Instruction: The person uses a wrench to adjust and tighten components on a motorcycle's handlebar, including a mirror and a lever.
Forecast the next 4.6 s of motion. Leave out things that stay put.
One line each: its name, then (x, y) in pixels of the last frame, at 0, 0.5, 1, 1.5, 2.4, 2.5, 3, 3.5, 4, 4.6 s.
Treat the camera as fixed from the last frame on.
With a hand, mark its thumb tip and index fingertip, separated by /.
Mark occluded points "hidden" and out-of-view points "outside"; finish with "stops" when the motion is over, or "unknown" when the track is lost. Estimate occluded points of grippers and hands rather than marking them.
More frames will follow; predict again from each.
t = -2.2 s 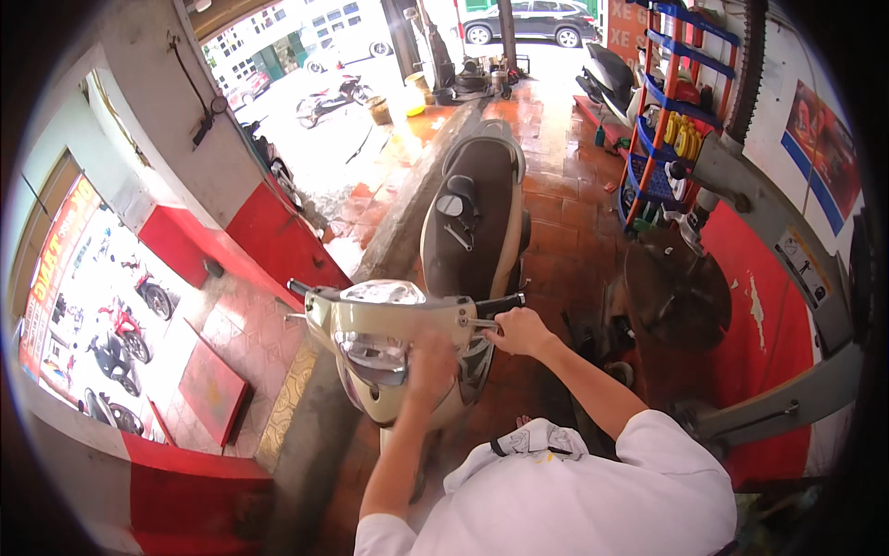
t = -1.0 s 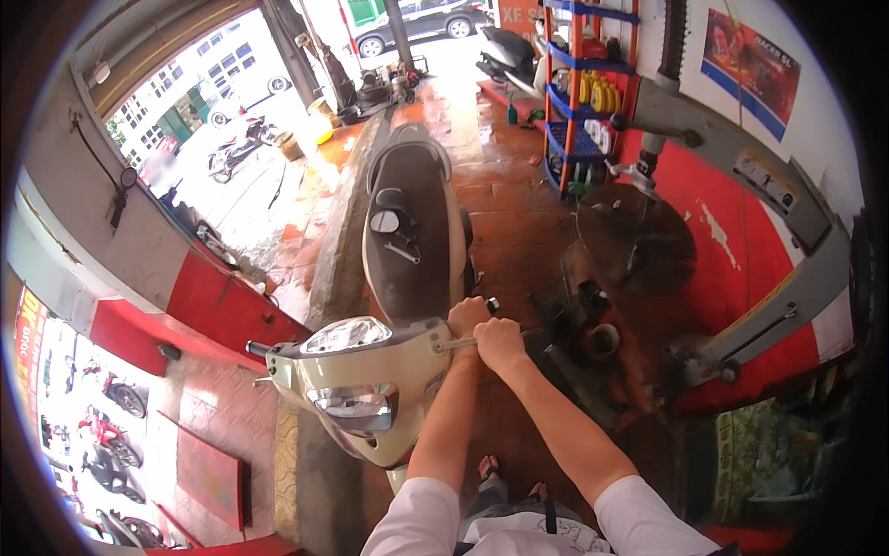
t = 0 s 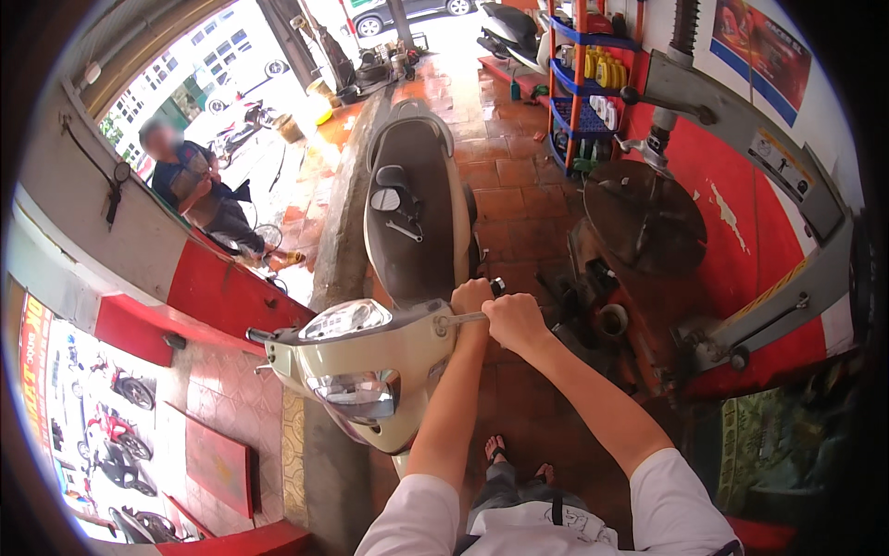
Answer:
silver wrench: (469, 318) (476, 325) (482, 321) (472, 325) (476, 342) (473, 339) (470, 333) (446, 295) hidden hidden
left hand: (485, 294)/(482, 299) (492, 291)/(490, 295) (495, 289)/(493, 294) (480, 295)/(478, 300) (456, 360)/(437, 347) (449, 351)/(431, 335) (442, 343)/(435, 333) (450, 333)/(437, 335) (446, 360)/(436, 354) (455, 410)/(428, 371)
right hand: (493, 316)/(496, 318) (497, 319)/(499, 320) (501, 303)/(509, 308) (490, 313)/(494, 313) (502, 343)/(496, 339) (497, 342)/(491, 336) (496, 329)/(492, 323) (440, 260)/(439, 265) (379, 348)/(368, 314) (437, 396)/(428, 383)

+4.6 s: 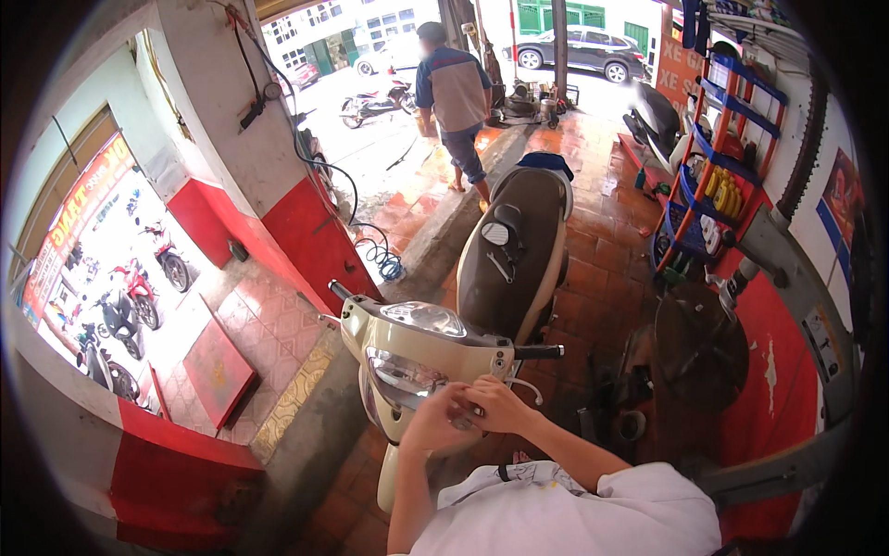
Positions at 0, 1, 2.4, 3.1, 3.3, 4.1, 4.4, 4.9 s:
silver wrench: hidden (467, 319) hidden (519, 349) (507, 315) (544, 383) (544, 394) (523, 404)
left hand: (479, 429)/(474, 388) (490, 343)/(481, 342) (447, 422)/(448, 417) (441, 421)/(442, 415) (440, 420)/(441, 415) (501, 369)/(501, 353) (499, 369)/(498, 355) (491, 368)/(497, 354)
right hand: (469, 412)/(468, 398) (463, 329)/(470, 324) (463, 360)/(468, 348) (521, 323)/(520, 334) (490, 316)/(500, 317) (537, 365)/(539, 368) (535, 379)/(534, 384) (514, 383)/(501, 393)

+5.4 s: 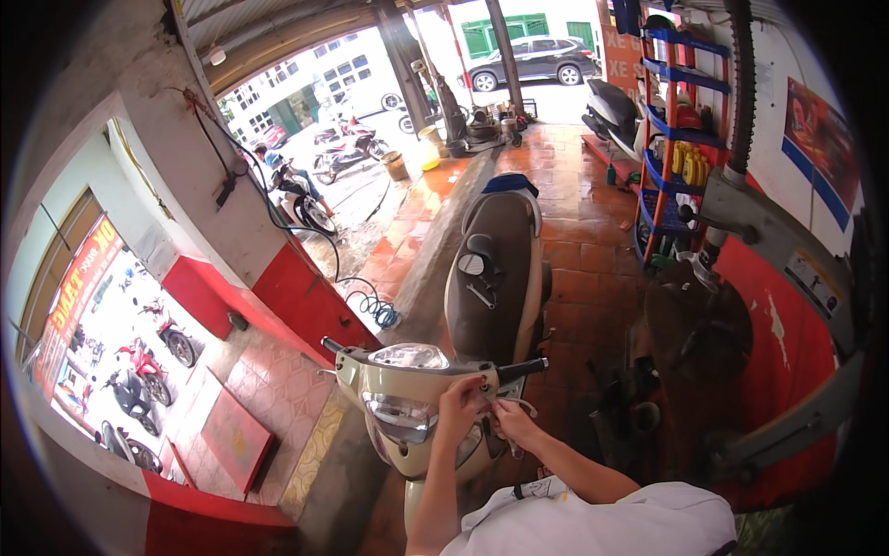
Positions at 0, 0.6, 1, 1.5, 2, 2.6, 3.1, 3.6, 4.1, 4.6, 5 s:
silver wrench: (501, 421) (512, 358) (514, 421) (510, 419) (508, 418) (507, 417) (511, 411) (492, 370) (508, 392) stops
right hand: (493, 402)/(483, 411) (515, 361)/(515, 375) (501, 402)/(495, 414) (497, 399)/(492, 410) (496, 399)/(491, 409) (497, 398)/(491, 408) (497, 397)/(496, 408) (496, 378)/(494, 373) (504, 396)/(502, 386) stops

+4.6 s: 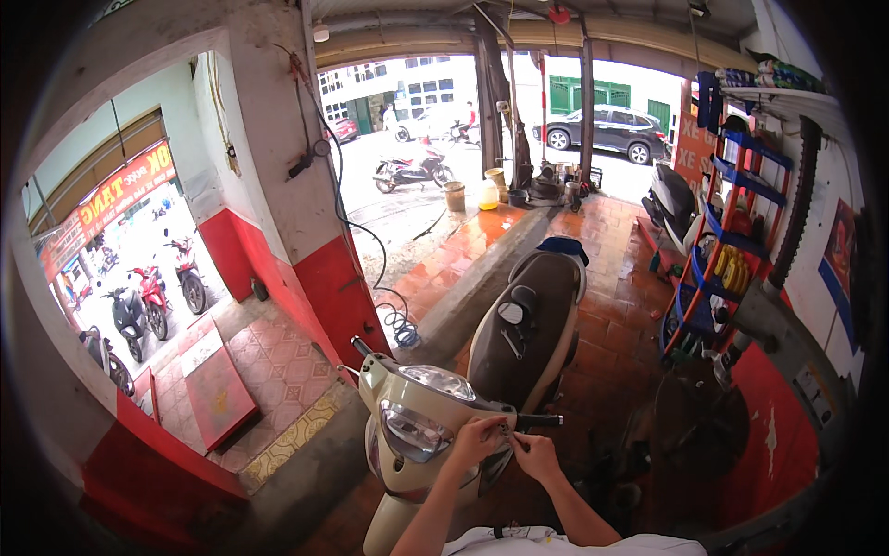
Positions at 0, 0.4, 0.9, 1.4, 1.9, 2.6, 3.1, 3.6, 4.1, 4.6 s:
silver wrench: (518, 441) (519, 439) (520, 419) (511, 423) (514, 448) (524, 447) (540, 426) (542, 427) (545, 426) (535, 425)
right hand: (512, 442)/(514, 431) (513, 439)/(514, 433) (519, 425)/(516, 419) (511, 439)/(512, 428) (511, 455)/(508, 431) (524, 452)/(525, 437) (534, 440)/(546, 415) stops

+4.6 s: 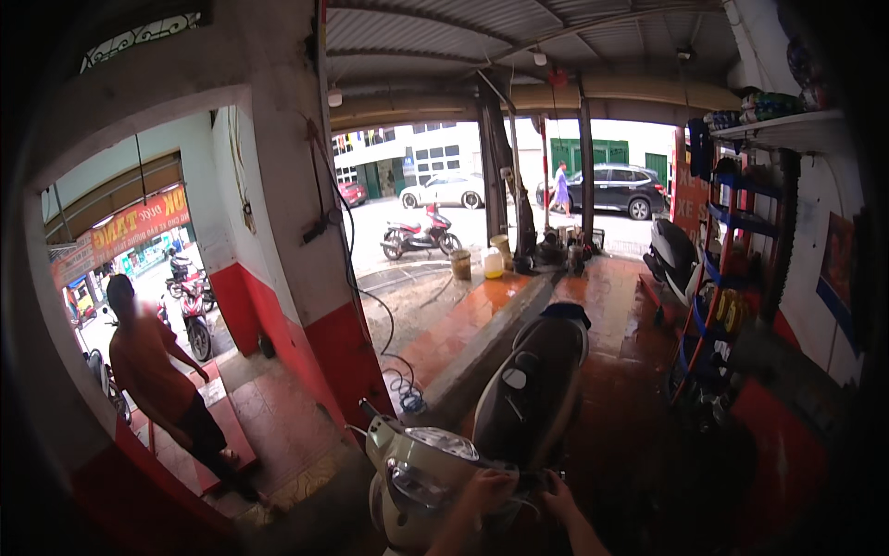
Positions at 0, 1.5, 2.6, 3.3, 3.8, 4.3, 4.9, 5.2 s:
silver wrench: (547, 482) (551, 482) (562, 482) (561, 482) (562, 482) (558, 483) (584, 525) (596, 545)
left hand: (519, 485)/(518, 481) (513, 480)/(511, 479) (525, 485)/(525, 478) (528, 484)/(523, 477) (528, 483)/(527, 473) (524, 484)/(523, 477) (523, 481)/(522, 475) (536, 479)/(534, 473)
right hand: (548, 494)/(553, 472) (542, 489)/(546, 469) (554, 491)/(559, 471) (552, 492)/(559, 473) (554, 493)/(559, 472) (550, 495)/(554, 472) (555, 522)/(566, 499) (584, 552)/(593, 541)

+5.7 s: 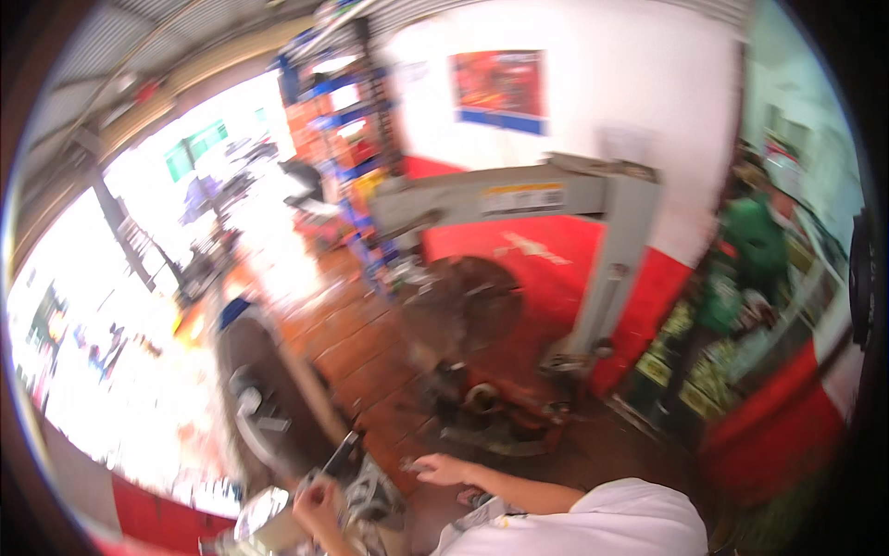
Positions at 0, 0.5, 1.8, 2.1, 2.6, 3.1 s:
silver wrench: (415, 467) (364, 480) (331, 508) (335, 526) (361, 481) (295, 408)
small metal mirror-mount bolt: hidden (334, 496) (334, 547) (328, 547) (349, 491) hidden
left hand: (331, 490)/(320, 489) (330, 496)/(320, 489) outside/(333, 554) (333, 555)/(333, 543) (360, 513)/(363, 505) (316, 510)/(314, 512)
right hand: (420, 478)/(412, 470) (373, 488)/(362, 485) (340, 528)/(327, 521) (337, 547)/(330, 543) (356, 496)/(356, 495) (299, 420)/(303, 418)

